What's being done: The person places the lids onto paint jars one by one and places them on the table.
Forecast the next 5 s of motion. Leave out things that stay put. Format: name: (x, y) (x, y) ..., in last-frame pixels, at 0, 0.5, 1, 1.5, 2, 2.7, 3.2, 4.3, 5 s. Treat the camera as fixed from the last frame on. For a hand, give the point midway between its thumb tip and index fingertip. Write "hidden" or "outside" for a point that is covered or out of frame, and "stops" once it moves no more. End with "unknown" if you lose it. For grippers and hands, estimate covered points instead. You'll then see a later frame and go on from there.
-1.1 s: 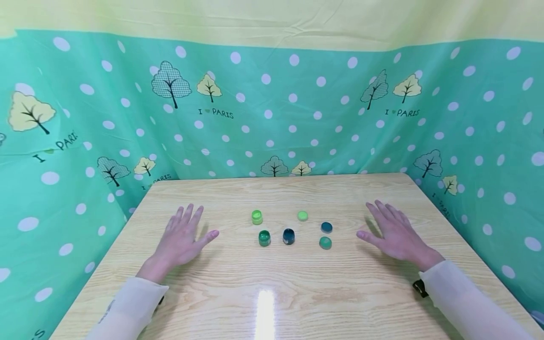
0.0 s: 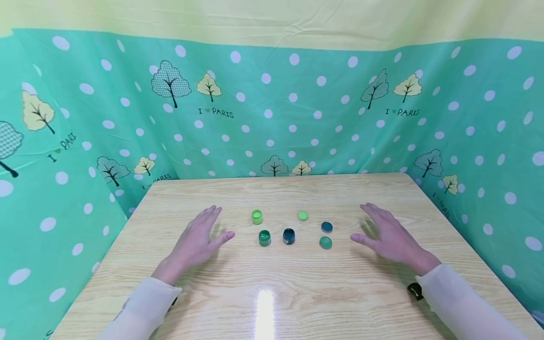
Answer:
left hand: (221, 221) (231, 224) (241, 227) (251, 232) (258, 234) (263, 238) (265, 240) (264, 248) (264, 250)
right hand: (357, 221) (352, 225) (348, 228) (346, 230) (344, 232) (340, 235) (337, 238) (331, 242) (326, 243)

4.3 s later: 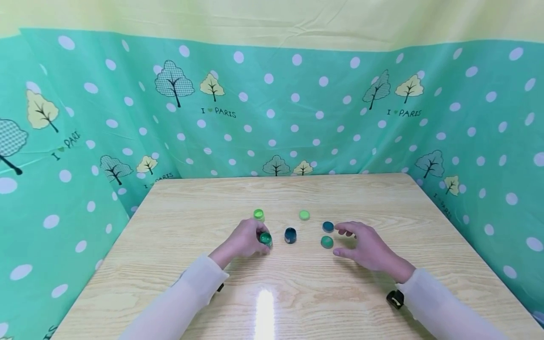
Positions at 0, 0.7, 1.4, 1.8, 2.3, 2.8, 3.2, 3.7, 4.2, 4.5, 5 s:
green paint jar: (266, 240) (267, 241) (265, 242) (264, 242) (265, 244) (267, 246) (269, 248) (271, 251) stops
green jar lid: (327, 242) (327, 242) (326, 241) (326, 241) (322, 243) (318, 242) (314, 244) (308, 246) (305, 247) (304, 245) (299, 244)
left hand: (266, 247) (266, 249) (265, 250) (264, 250) (264, 252) (266, 253) (268, 255) (270, 258) stops
right hand: (333, 241) (328, 242) (325, 243) (324, 242) (319, 246) (316, 245) (311, 248) (306, 250) (302, 251) (300, 249) (295, 248)

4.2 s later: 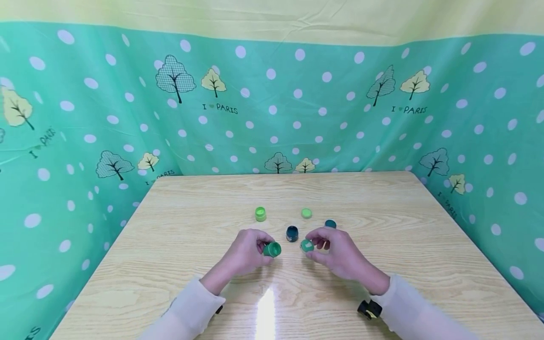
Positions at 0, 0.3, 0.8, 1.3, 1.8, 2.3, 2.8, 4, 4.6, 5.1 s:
green paint jar: (272, 250) (274, 249) (276, 250) (280, 251) (280, 252) (281, 253) stops
green jar lid: (307, 246) (305, 243) (300, 243) (299, 244) (294, 249) (292, 251) stops
left hand: (271, 256) (273, 256) (275, 256) (280, 256) (280, 259) (281, 261) stops
right hand: (304, 250) (302, 248) (297, 247) (295, 249) (291, 254) (289, 256) (288, 257) stops

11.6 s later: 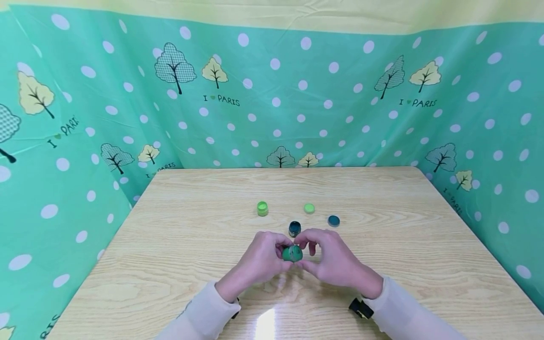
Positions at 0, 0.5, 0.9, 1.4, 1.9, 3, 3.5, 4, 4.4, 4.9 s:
green paint jar: (287, 254) (287, 254) (287, 254) (288, 254) (288, 253) (287, 253) (286, 252) (285, 249) (283, 245) (277, 241)
green jar lid: (296, 253) (296, 251) (296, 250) (296, 252) (296, 252) (295, 251) (295, 250) (293, 247) (290, 244) (281, 238)
left hand: (292, 261) (293, 261) (292, 262) (292, 261) (293, 261) (292, 260) (291, 258) (290, 255) (286, 250) (279, 245)
right hand: (292, 258) (292, 259) (294, 260) (292, 255) (291, 257) (291, 259) (290, 257) (292, 252) (294, 249) (299, 247)

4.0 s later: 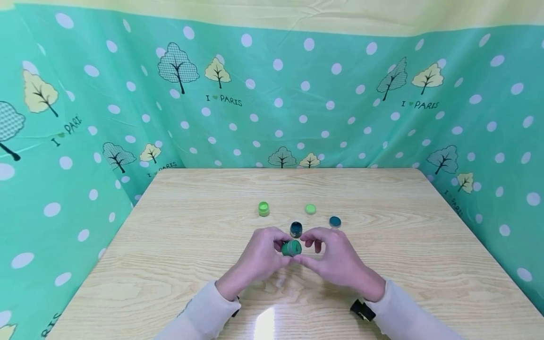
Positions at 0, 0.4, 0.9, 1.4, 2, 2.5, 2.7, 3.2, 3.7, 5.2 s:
green paint jar: (287, 249) (285, 246) (279, 241) (265, 235) (247, 227) (236, 222) (231, 221) (226, 221) stops
green jar lid: (295, 247) (291, 245) (283, 238) (267, 232) (248, 223) (236, 218) (230, 217) (225, 217) stops
left hand: (292, 255) (288, 250) (281, 246) (266, 240) (246, 231) (234, 225) (229, 224) (222, 223) (225, 219) (264, 228)
right hand: (294, 253) (296, 249) (301, 247) (306, 243) (314, 241) (323, 241) (326, 240) (332, 239) (333, 239) (336, 233)

